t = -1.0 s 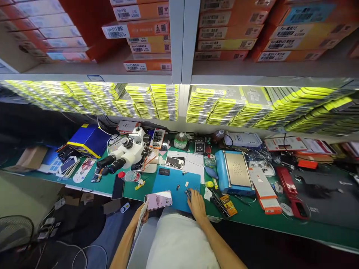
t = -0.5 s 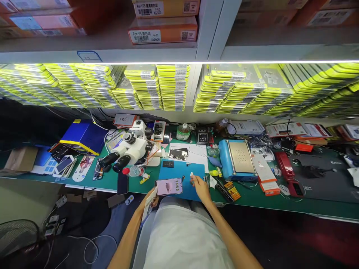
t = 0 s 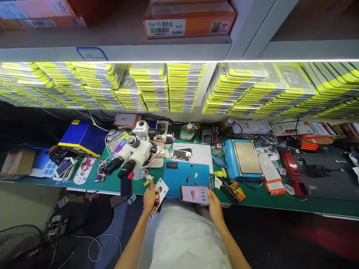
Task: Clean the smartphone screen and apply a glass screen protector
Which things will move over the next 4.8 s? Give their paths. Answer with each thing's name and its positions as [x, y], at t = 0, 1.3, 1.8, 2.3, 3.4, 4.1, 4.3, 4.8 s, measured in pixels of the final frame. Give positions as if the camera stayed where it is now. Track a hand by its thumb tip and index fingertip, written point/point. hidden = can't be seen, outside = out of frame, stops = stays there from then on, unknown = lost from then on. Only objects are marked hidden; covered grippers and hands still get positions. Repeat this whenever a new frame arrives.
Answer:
white smartphone: [195, 195] [222, 199] [216, 198] [223, 205] [243, 225] [245, 224] [246, 223] [244, 217]
printed screen protector package: [158, 198] [140, 213] [137, 197] [134, 182] stops
small black phone component: [187, 179] [187, 179] [187, 179] [187, 179] [204, 174] stops
left hand: [159, 184]/[158, 187] [140, 198]/[140, 199] unknown
right hand: [205, 188]/[202, 189] [236, 193]/[232, 193] [230, 191]/[226, 192] [240, 200]/[236, 201] [263, 226]/[255, 224] [266, 228]/[258, 226] [266, 225]/[257, 223] [267, 218]/[255, 215]

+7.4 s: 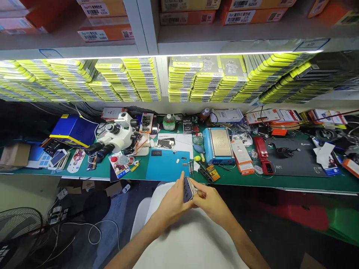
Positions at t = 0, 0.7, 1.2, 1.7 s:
white smartphone: [188, 190] [184, 192] [185, 191] [154, 182]
white phone case: [193, 188] [188, 191] [188, 190] [207, 188]
left hand: [196, 199]/[184, 172] [188, 202]/[183, 178] [187, 201]/[183, 182] [147, 163]/[155, 160]
right hand: [195, 200]/[182, 182] [188, 202]/[178, 187] [188, 198]/[182, 186] [222, 188]/[217, 180]

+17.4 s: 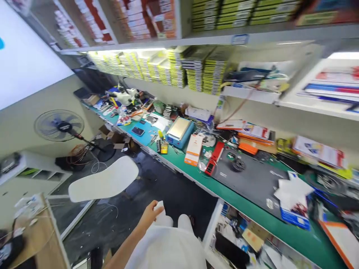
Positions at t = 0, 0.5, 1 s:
white cleaning wipe: [159, 207] [125, 173] [133, 145]
left hand: [165, 206]/[163, 210] [128, 169]/[128, 171] [134, 142]/[134, 144]

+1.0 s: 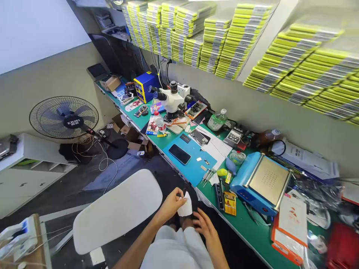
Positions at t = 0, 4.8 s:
white cleaning wipe: [185, 205] [179, 159]

